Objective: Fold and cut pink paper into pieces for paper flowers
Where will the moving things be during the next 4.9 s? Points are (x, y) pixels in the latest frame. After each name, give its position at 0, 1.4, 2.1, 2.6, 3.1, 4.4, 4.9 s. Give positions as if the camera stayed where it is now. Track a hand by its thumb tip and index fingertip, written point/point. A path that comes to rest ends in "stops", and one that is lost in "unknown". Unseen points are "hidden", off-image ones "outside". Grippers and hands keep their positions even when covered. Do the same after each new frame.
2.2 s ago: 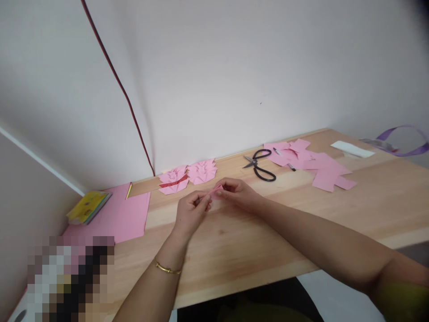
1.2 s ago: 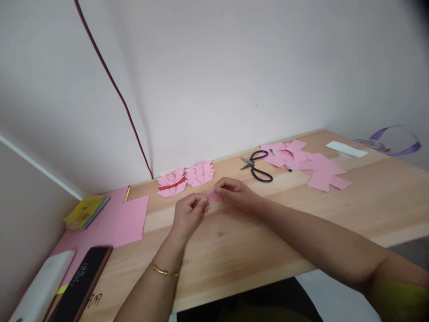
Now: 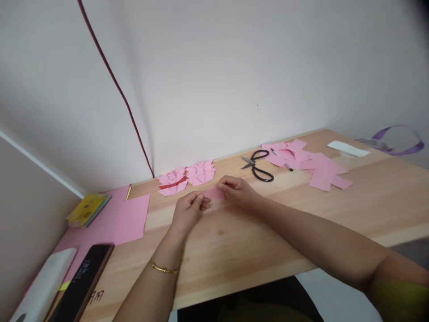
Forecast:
left hand: (204, 194)/(208, 199) (208, 197)/(206, 202) (213, 201)/(208, 208) (205, 196)/(207, 202) (215, 203)/(217, 199) (194, 188)/(198, 194) (211, 198)/(209, 202)
right hand: (219, 186)/(221, 192) (218, 187)/(221, 191) (215, 193)/(218, 199) (221, 183)/(215, 184) (215, 198)/(209, 200) (214, 197)/(215, 201) (214, 194)/(217, 200)

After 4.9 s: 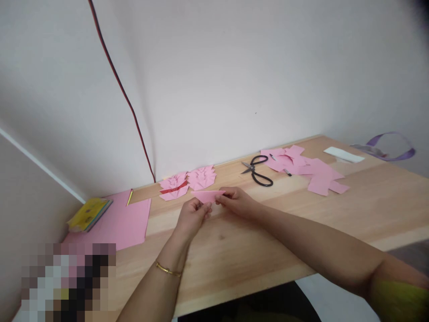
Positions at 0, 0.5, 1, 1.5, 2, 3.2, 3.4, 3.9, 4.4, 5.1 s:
small folded pink paper triangle: (208, 197) (204, 193) (207, 195) (209, 196) (213, 197) (201, 199) (200, 199) (196, 198) (196, 198) (189, 198)
black-handled scissors: (257, 170) (257, 170) (257, 170) (257, 170) (257, 170) (257, 170) (257, 170) (256, 170) (253, 172) (233, 198)
left hand: (213, 203)/(211, 207) (209, 201)/(208, 203) (213, 201)/(211, 209) (214, 202)/(213, 208) (205, 198)/(204, 204) (213, 202)/(212, 198) (211, 201)/(208, 198) (208, 201)/(204, 199) (207, 201)/(204, 199) (202, 198)/(200, 197)
right hand: (216, 199)/(219, 205) (219, 190)/(219, 197) (217, 192)/(219, 205) (216, 201)/(215, 203) (214, 207)/(217, 212) (216, 198)/(217, 206) (217, 197)/(218, 205) (256, 175)/(252, 166) (255, 174)/(252, 165) (229, 207)/(224, 195)

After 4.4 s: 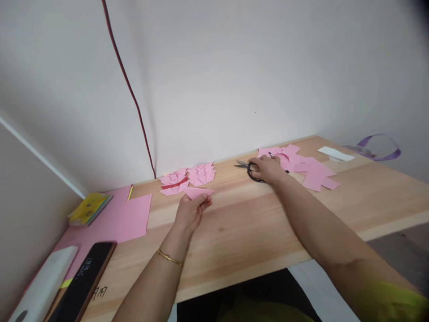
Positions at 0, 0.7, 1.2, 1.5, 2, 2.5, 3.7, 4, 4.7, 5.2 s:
small folded pink paper triangle: (197, 192) (191, 192) (190, 193) (190, 193) (190, 194) (190, 193) (193, 195) (199, 195) (207, 194) (200, 190)
black-handled scissors: (251, 169) (232, 191) (228, 197) (228, 198) (228, 197) (227, 196) (224, 196) (227, 189) (228, 189) (232, 185)
left hand: (207, 194)/(204, 193) (203, 191)/(201, 191) (205, 193)/(205, 192) (205, 193)/(205, 192) (204, 194)/(205, 193) (205, 193)/(204, 193) (207, 195)/(206, 194) (212, 197)/(211, 196) (205, 191)/(201, 196) (197, 188)/(192, 193)
right hand: (253, 171)/(250, 162) (229, 200)/(223, 189) (227, 209)/(220, 196) (226, 209)/(219, 196) (226, 209)/(222, 199) (225, 210)/(219, 196) (222, 214)/(217, 197) (217, 200)/(215, 185) (222, 195)/(217, 184) (225, 189)/(222, 180)

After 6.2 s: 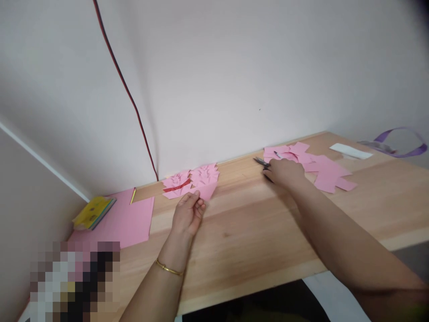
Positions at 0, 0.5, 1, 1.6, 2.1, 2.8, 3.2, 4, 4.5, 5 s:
small folded pink paper triangle: (204, 191) (213, 197) (214, 196) (201, 187) (203, 189) (215, 197) (214, 196) (212, 198) (221, 190) (214, 194)
left hand: (200, 192)/(195, 198) (212, 197)/(208, 200) (218, 203)/(216, 204) (204, 194)/(201, 199) (210, 197)/(206, 199) (219, 204)/(219, 201) (219, 206)/(217, 206) (221, 205)/(221, 201) (213, 207)/(211, 210) (217, 202)/(215, 208)
right hand: (267, 171)/(272, 169) (221, 198)/(222, 199) (222, 203)/(225, 205) (222, 205)/(214, 204) (223, 202)/(230, 206) (225, 205)/(218, 204) (231, 200)/(228, 202) (221, 203)/(222, 205) (227, 195)/(234, 197) (222, 207)/(223, 209)

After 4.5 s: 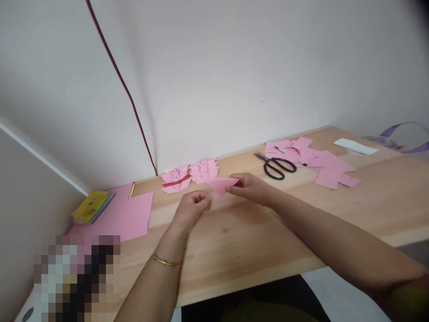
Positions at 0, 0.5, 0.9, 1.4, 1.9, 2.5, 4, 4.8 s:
small folded pink paper triangle: (221, 185) (213, 189) (214, 190) (214, 189) (218, 185) (216, 191) stops
left hand: (212, 202)/(210, 205) (216, 197)/(214, 203) (220, 200)/(220, 200) (211, 200)/(211, 201) (189, 185)/(189, 189) (207, 191)/(207, 192) (205, 190)/(206, 196) (213, 196)/(215, 188)
right hand: (226, 190)/(233, 192) (221, 202)/(222, 204) (221, 202)/(220, 206) (223, 201)/(225, 202) (227, 196)/(227, 197) (222, 188)/(224, 189) (233, 189)/(233, 191) (225, 191)/(226, 195)

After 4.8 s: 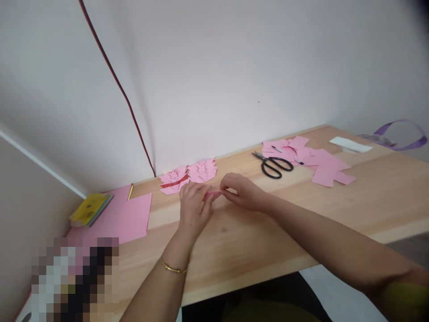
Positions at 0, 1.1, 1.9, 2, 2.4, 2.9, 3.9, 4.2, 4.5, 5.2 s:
left hand: (212, 197)/(214, 188) (196, 198)/(202, 200) (206, 195)/(199, 178) (206, 194)/(205, 189) (211, 196)/(216, 196) (206, 194)/(206, 199) (197, 188)/(199, 188) (215, 198)/(218, 196) (203, 200)/(206, 202) (209, 194)/(209, 196)
right hand: (223, 191)/(225, 195) (229, 187)/(231, 191) (230, 184)/(232, 186) (229, 185)/(232, 188) (223, 194)/(219, 190) (232, 190)/(232, 191) (228, 189)/(227, 192) (220, 196)/(219, 198) (225, 191)/(224, 194) (221, 192)/(221, 189)

